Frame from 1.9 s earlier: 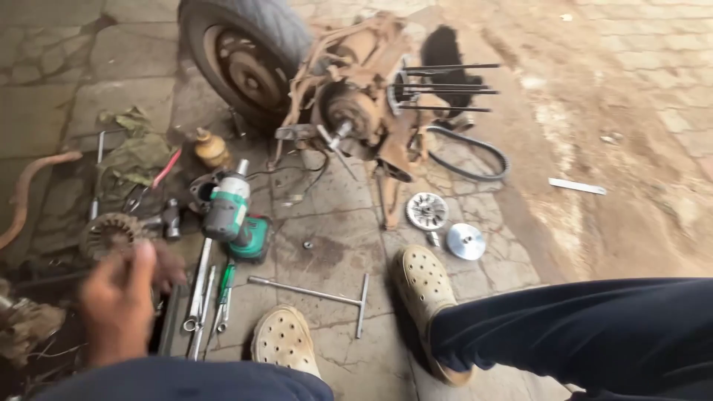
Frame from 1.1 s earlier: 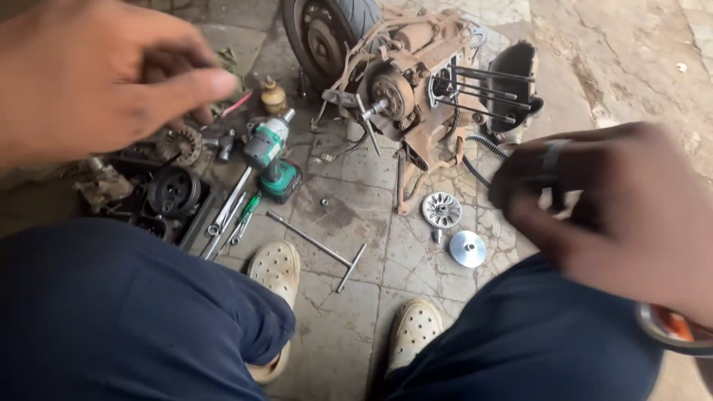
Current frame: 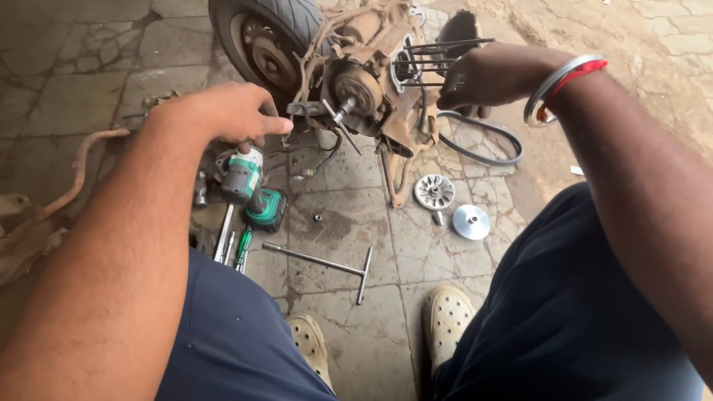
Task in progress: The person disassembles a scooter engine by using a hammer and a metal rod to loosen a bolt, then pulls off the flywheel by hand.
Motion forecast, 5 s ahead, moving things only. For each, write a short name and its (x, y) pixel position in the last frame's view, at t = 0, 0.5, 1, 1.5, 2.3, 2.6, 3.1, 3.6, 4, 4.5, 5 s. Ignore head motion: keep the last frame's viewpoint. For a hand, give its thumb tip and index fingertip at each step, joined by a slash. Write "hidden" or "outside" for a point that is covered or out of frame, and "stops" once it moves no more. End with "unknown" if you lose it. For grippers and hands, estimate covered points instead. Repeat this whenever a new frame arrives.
black timing chain: (424, 95) (421, 88) (436, 85) (428, 90) (423, 81) (425, 77) (424, 76) (422, 79) stops
left hand: (287, 129)/(267, 130) (280, 127)/(254, 127) (252, 135)/(235, 145) (219, 151)/(202, 151) (341, 93)/(341, 116) (335, 97)/(348, 112) (338, 106)/(352, 121) (337, 107)/(350, 123) (334, 106)/(348, 123) (337, 98)/(341, 128) (348, 102)/(343, 122)
right hand: (441, 101)/(447, 102) (422, 106)/(431, 106) (437, 108)/(437, 106) (429, 121)/(428, 116) (438, 97)/(443, 90) (439, 108)/(442, 100) (429, 111)/(434, 101) (437, 87)/(445, 86) (442, 76)/(445, 74) stops

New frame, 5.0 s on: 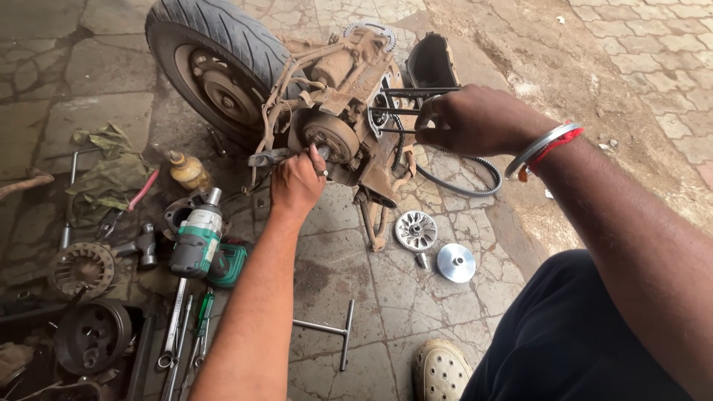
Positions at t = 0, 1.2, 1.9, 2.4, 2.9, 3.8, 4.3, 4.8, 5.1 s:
short metal socket rod: hidden hidden hidden hidden hidden hidden (235, 102) (263, 180) (299, 189)
left hand: (316, 151)/(312, 171) (304, 149)/(323, 169) (309, 157)/(319, 169) (300, 149)/(320, 166) (242, 110)/(249, 132) (211, 35)/(208, 51) (235, 108)/(219, 111) (282, 174)/(271, 177) (314, 183)/(300, 177)

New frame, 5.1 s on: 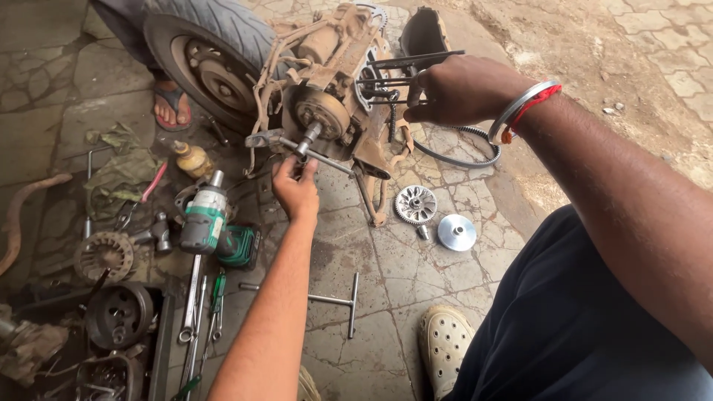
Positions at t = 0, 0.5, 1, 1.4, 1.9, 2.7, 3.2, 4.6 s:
sliding T-handle socket wrench: (304, 148) (304, 148) (304, 148) (304, 148) (304, 148) (304, 145) hidden (284, 139)
short metal socket rod: (299, 168) (324, 142) (327, 135) (329, 136) (329, 135) (333, 133) (337, 134) hidden
left hand: (313, 162)/(299, 156) (337, 145)/(320, 136) (340, 138)/(320, 135) (341, 140)/(326, 141) (343, 140)/(327, 139) (334, 142)/(332, 146) (355, 147)/(325, 131) (289, 133)/(288, 136)
right hand: (410, 116)/(415, 103) (409, 115)/(415, 107) (400, 123)/(404, 112) (392, 130)/(396, 117) (394, 131)/(397, 119) (324, 175)/(326, 147) (292, 167)/(281, 153) (287, 166)/(285, 112)

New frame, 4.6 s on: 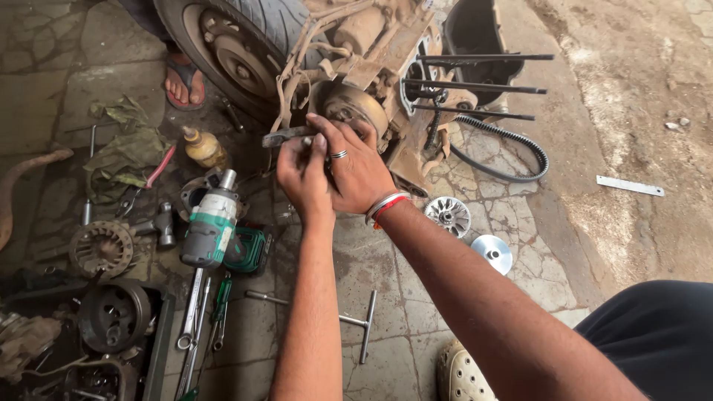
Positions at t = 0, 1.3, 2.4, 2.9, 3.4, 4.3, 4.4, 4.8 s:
sliding T-handle socket wrench: (309, 141) (322, 140) (341, 135) (347, 132) (348, 130) (359, 123) (364, 124) (360, 129)
left hand: (315, 136)/(313, 139) (327, 136)/(316, 135) (349, 147)/(315, 133) (346, 147)/(318, 137) (346, 146)/(320, 137) (350, 139)/(324, 128) (352, 139)/(328, 130) (351, 138)/(327, 133)
right hand: (311, 176)/(314, 114) (325, 182)/(340, 143) (337, 163)/(344, 166) (330, 158)/(345, 167) (336, 158)/(345, 165) (321, 187)/(354, 158) (322, 178)/(351, 156) (327, 152)/(350, 157)

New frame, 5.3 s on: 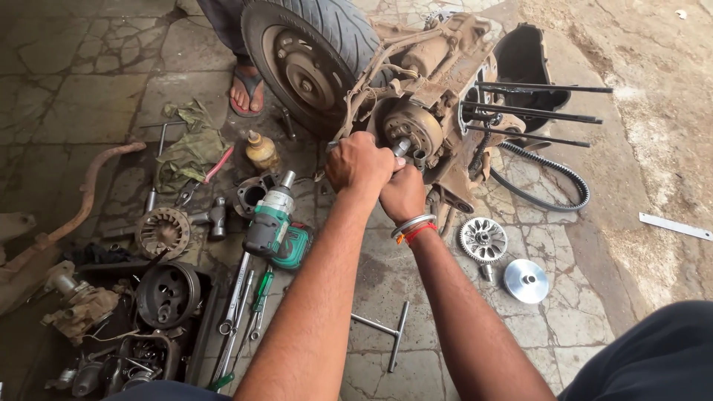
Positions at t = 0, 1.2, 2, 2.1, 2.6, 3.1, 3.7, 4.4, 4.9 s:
sliding T-handle socket wrench: (398, 151) (406, 150) (342, 143) (340, 142) (343, 139) (401, 175) stops
steel ball-peen hammer: (202, 218) (202, 218) (166, 240) (166, 233) (209, 255) (359, 372) (426, 311) (425, 276) (447, 281)
left hand: (396, 157)/(377, 154) (392, 151)/(380, 146) (389, 140)/(377, 150) (389, 141)/(378, 150) (398, 141)/(385, 138) (411, 154)/(381, 136) (408, 166)/(380, 150) (413, 166)/(381, 147) (403, 169)/(376, 138)
right hand: (374, 167)/(387, 179) (281, 314)/(289, 282) (199, 249)/(201, 235) (199, 248)/(202, 237) (226, 280)/(225, 277) (341, 337)/(342, 312) (424, 321)/(424, 299) (399, 267)/(406, 279) (441, 251)/(436, 256)

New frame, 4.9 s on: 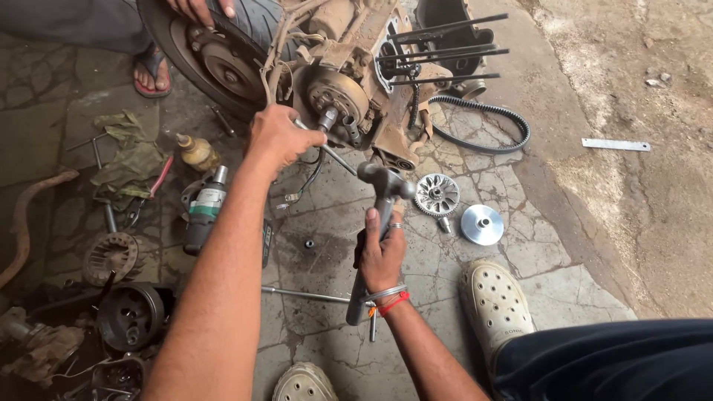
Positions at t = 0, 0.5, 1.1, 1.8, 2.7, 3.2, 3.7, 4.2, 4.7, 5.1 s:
sliding T-handle socket wrench: (322, 143) (320, 142) (318, 143) (319, 145) (321, 133) (315, 129) (308, 143) (311, 139) (317, 127) (316, 127)
steel ball-peen hammer: (375, 237) (374, 228) (370, 236) (348, 259) (359, 261) (387, 294) (395, 304) (397, 305) (396, 305) (395, 311)
left hand: (321, 140)/(292, 116) (319, 141)/(289, 119) (319, 143)/(290, 123) (319, 144)/(291, 118) (314, 143)/(317, 135) (320, 132)/(298, 146) (296, 161)/(290, 155) (300, 160)/(294, 144) (309, 122)/(314, 139) (310, 122)/(312, 142)
right hand: (370, 211)/(369, 218) (369, 210)/(369, 219) (369, 209)/(369, 217) (341, 236)/(345, 246) (362, 230)/(356, 245) (371, 273)/(379, 274) (382, 265)/(401, 268) (371, 250)/(382, 254) (360, 240)/(367, 251) (323, 202)/(323, 178)

